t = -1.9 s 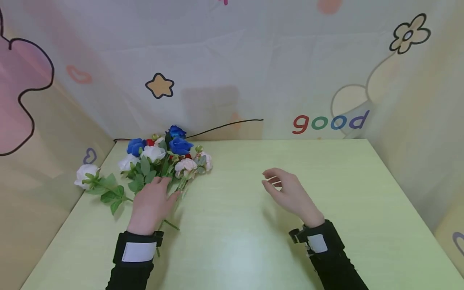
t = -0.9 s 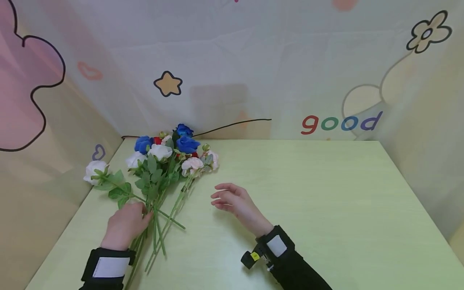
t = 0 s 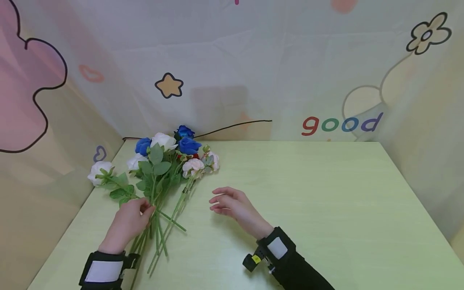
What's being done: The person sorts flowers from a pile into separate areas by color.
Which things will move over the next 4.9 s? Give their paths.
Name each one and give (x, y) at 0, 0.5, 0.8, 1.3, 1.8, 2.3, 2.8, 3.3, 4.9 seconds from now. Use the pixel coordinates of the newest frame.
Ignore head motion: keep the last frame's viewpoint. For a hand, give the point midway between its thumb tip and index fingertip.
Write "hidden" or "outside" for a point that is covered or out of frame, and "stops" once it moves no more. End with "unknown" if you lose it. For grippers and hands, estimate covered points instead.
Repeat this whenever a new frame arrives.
white rose: (155, 177) (179, 163) (209, 160) (239, 159) (245, 161) (252, 162) (256, 164) (282, 162) (361, 174)
left hand: (163, 206) (188, 190) (213, 183) (244, 175) (250, 176) (256, 179) (257, 179) (255, 175) (256, 179)
right hand: (219, 191) (235, 186) (249, 185) (265, 189) (256, 194) (252, 201) (258, 201) (281, 197) (361, 201)

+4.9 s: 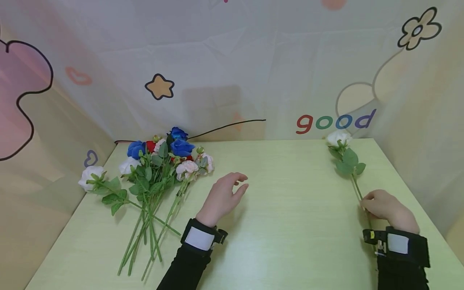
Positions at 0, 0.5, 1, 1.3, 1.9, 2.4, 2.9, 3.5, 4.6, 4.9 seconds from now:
pale pink flower sprig: (181, 190) (181, 190) (181, 190) (181, 190) (181, 190) (181, 190) (181, 190) (181, 190) (186, 187) (191, 185)
left hand: (250, 180) (249, 180) (249, 180) (249, 179) (242, 177) (227, 181) (197, 192) (180, 204) (183, 208) (189, 205)

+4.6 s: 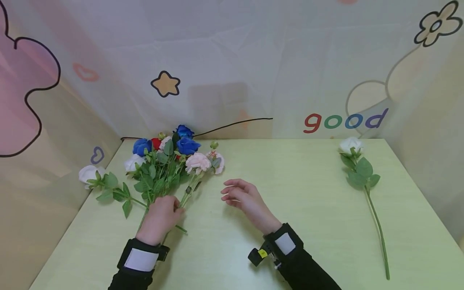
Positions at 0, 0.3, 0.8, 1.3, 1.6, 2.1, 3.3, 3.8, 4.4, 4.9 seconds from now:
pale pink flower sprig: (191, 188) (196, 185) (207, 178) (231, 169) (244, 165) (243, 165) (251, 174) (265, 172) (295, 172) (308, 178)
left hand: (187, 207) (194, 204) (208, 198) (235, 186) (247, 183) (249, 185) (258, 188) (255, 184) (250, 183) (249, 183)
right hand: (230, 184) (233, 182) (240, 180) (259, 184) (266, 188) (260, 196) (254, 215) (267, 210) (295, 204) (306, 207)

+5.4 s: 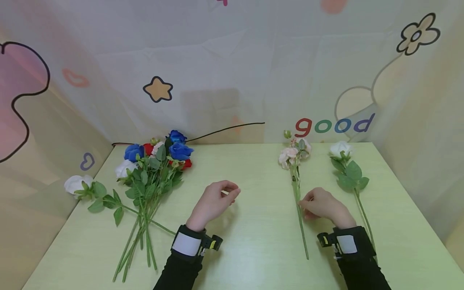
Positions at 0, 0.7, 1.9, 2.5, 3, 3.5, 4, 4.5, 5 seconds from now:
left hand: (242, 187) (243, 186) (226, 185) (184, 191) (160, 207) (158, 213) (156, 211) (155, 204) (159, 204)
right hand: (299, 203) (297, 202) (281, 186) (243, 181) (219, 188) (209, 196) (206, 199) stops

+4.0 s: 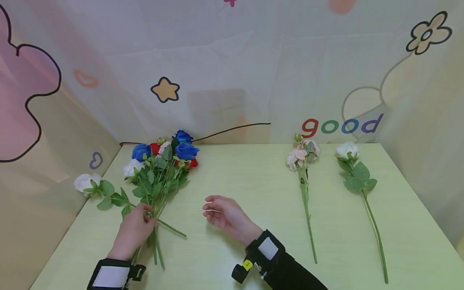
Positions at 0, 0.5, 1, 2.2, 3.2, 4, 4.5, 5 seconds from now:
white rose: (146, 193) (146, 193) (146, 193) (185, 164) (225, 157) (226, 158) (233, 160) (264, 158)
left hand: (163, 210) (161, 203) (165, 203) (206, 187) (240, 181) (242, 184) (243, 183) (247, 187)
right hand: (212, 198) (212, 199) (215, 200) (241, 197) (240, 204) (240, 208) (246, 207) (274, 203)

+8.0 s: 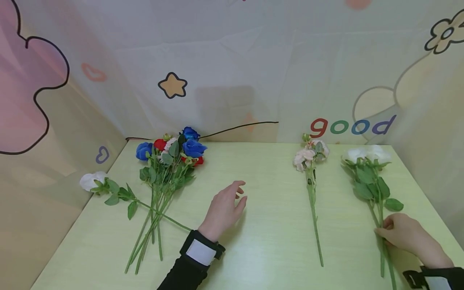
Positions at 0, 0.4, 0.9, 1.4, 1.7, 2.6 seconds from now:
left hand: (248, 187) (248, 187) (247, 188) (239, 190) (227, 191) (191, 214)

